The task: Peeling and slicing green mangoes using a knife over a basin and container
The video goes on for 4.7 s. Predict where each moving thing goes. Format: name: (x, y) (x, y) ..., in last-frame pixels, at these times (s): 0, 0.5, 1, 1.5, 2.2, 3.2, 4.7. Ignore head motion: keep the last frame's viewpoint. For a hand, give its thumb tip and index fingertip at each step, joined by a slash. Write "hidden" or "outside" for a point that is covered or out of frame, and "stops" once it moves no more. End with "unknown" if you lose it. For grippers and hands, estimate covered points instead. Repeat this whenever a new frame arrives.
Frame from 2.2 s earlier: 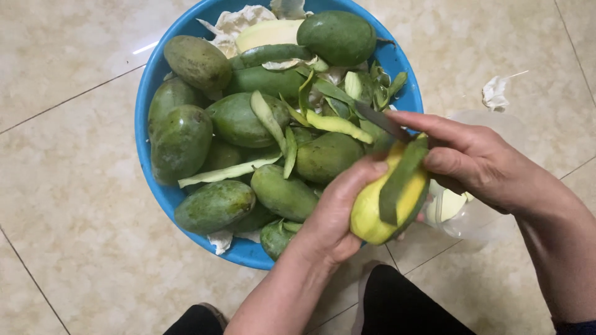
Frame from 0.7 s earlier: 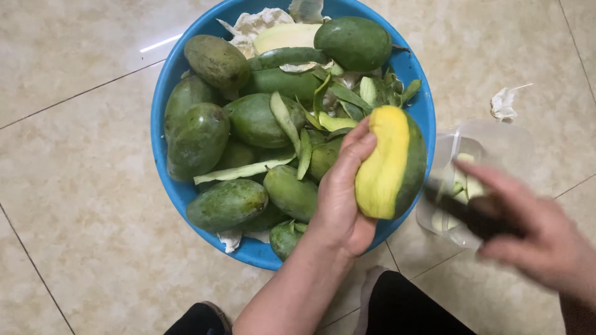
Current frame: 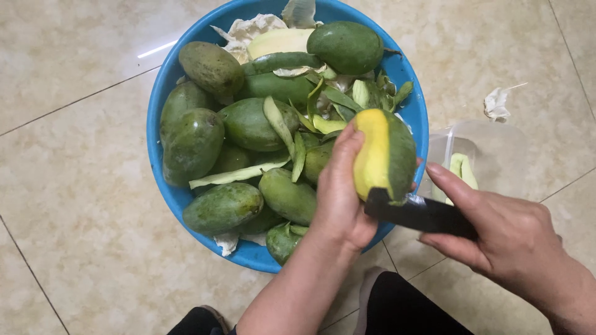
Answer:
mango with yellow flesh: (384, 156) (383, 151) (389, 164) (378, 174) (372, 206) (323, 138) (352, 146)
dark-bladed knife: (430, 216) (399, 173) (412, 160) (416, 160) (382, 143) (425, 161) (367, 210)
left hand: (357, 137)/(358, 115) (368, 136)/(363, 104) (368, 145)/(370, 128) (367, 151)/(373, 138) (368, 170)/(376, 157) (305, 109)/(320, 100) (325, 119)/(352, 123)
right hand: (429, 238)/(435, 166) (404, 203)/(411, 126) (414, 193)/(412, 128) (425, 184)/(412, 133) (417, 170)/(375, 134) (452, 193)/(420, 121) (374, 250)/(382, 177)

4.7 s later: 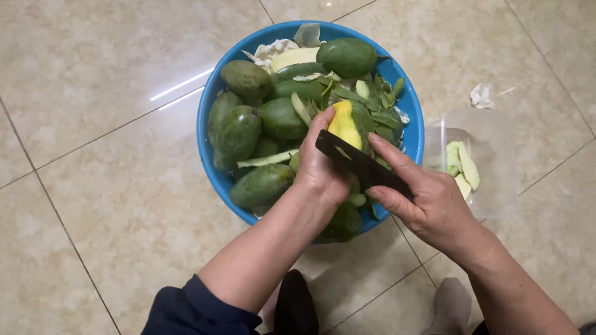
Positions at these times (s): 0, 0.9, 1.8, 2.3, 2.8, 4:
mango with yellow flesh: (350, 128) (353, 121) (359, 130) (355, 137) (348, 147) (334, 131)
dark-bladed knife: (365, 167) (366, 155) (373, 136) (373, 128) (366, 128) (387, 191)
left hand: (328, 109)/(349, 112) (336, 105)/(343, 93) (343, 104)/(349, 90) (347, 115)/(348, 92) (341, 127)/(346, 99) (320, 102)/(345, 105)
right hand: (373, 197)/(374, 142) (370, 183)/(383, 129) (376, 166)/(388, 117) (376, 155)/(381, 110) (382, 161)/(382, 121) (398, 221)/(396, 152)

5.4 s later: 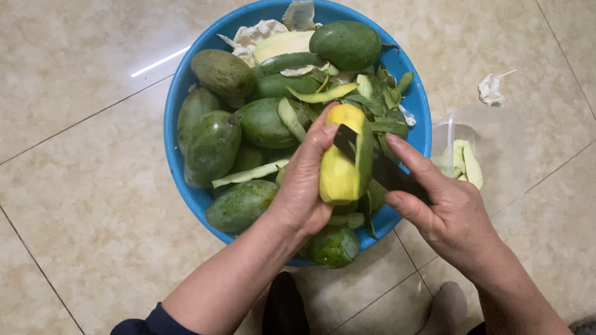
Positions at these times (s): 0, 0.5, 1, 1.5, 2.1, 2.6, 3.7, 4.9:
mango with yellow flesh: (346, 154) (360, 177) (342, 157) (339, 152) (351, 163) (350, 172) (357, 185) (360, 233)
dark-bladed knife: (382, 169) (376, 138) (432, 151) (389, 216) (387, 187) (388, 182) (414, 183) (416, 221)
left hand: (333, 134)/(339, 103) (351, 158)/(365, 115) (324, 124)/(360, 131) (319, 118)/(356, 127) (333, 131)/(357, 134) (337, 141)/(360, 143) (351, 168)/(369, 152) (354, 249)/(369, 214)
right hand: (389, 201)/(393, 143) (398, 178)/(387, 126) (441, 176)/(433, 131) (393, 247)/(402, 173) (386, 218)/(408, 148) (386, 212)/(403, 145) (429, 219)/(417, 154) (461, 242)/(400, 187)

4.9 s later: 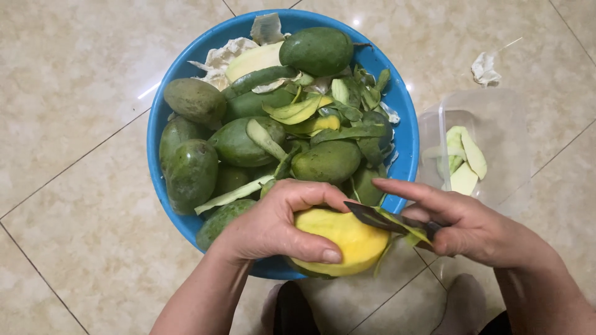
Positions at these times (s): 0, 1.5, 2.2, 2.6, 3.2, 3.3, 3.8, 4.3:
mango with yellow flesh: (337, 242) (310, 172) (311, 170) (327, 170) (330, 154) (328, 156) (347, 169) (356, 175)
dark-bladed knife: (396, 223) (373, 136) hidden hidden (403, 199) (382, 235) (357, 236) (367, 236)
left hand: (331, 259)/(346, 221) (291, 146)/(315, 130) (288, 142)/(321, 137) (313, 140)/(339, 133) (306, 119)/(342, 120) (302, 121)/(342, 127) (318, 133)/(357, 141) (329, 144)/(357, 151)
right hand: (438, 244)/(382, 187) (413, 167)/(364, 141) unknown

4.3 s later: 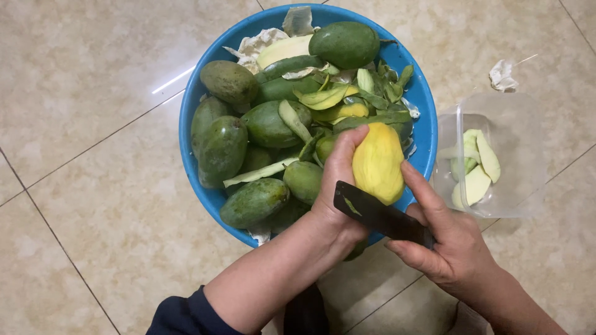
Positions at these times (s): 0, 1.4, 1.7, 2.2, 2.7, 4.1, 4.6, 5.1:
mango with yellow flesh: (378, 163) (378, 172) (380, 170) (387, 181) (381, 188) (390, 189) (443, 197) (499, 195)
dark-bladed knife: (386, 219) (393, 218) (392, 216) (385, 213) (361, 177) (378, 144) (481, 201) (515, 206)
left hand: (355, 132)/(380, 140) (361, 138)/(385, 133) (364, 139)/(387, 135) (364, 139)/(394, 136) (364, 143)/(397, 146) (369, 148)/(405, 150) (451, 176)/(451, 174) (513, 179)/(501, 172)
right hand: (393, 248)/(405, 167) (400, 247)/(402, 171) (396, 245)/(402, 164) (402, 244)/(406, 161) (405, 227)/(400, 160) (417, 199)/(400, 149) (481, 227)/(454, 150) (503, 213)/(491, 158)

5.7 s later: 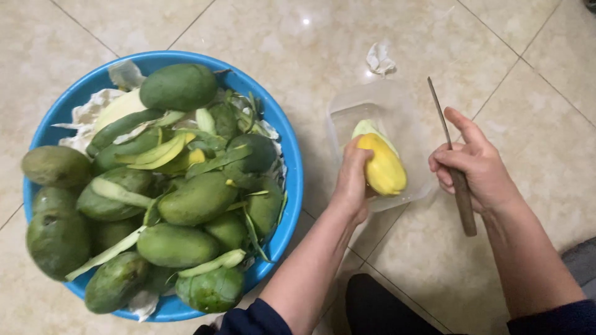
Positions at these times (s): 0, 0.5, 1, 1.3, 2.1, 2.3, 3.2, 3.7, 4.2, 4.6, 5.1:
mango with yellow flesh: (382, 166) (372, 159) (364, 155) (362, 154) (361, 155) (361, 157) (366, 170) (372, 176) (382, 188) (365, 169) (359, 165)
dark-bladed knife: (451, 154) (451, 178) (411, 221) (410, 216) (397, 202) (392, 198) (405, 188) (397, 164) (399, 143) (422, 185) (394, 211)
broad yellow mango slice: (391, 171) (372, 126) stops
left hand: (367, 155)/(370, 136) (347, 141)/(365, 128) (341, 137)/(360, 120) (337, 135)/(356, 119) (335, 139)/(351, 124) (336, 143)/(351, 132) (345, 146)/(364, 146) (349, 151)/(367, 152) (362, 158)/(375, 158) (347, 147)/(369, 140) (340, 144)/(367, 142)
right hand: (438, 153)/(443, 110) (444, 176)/(446, 132) (416, 245)/(417, 183) (415, 243)/(416, 183) (400, 226)/(402, 174) (396, 221)/(396, 171) (407, 202)/(409, 155) (399, 182)/(397, 143) (403, 161)/(397, 134) (433, 203)/(429, 171) (402, 235)/(393, 181)

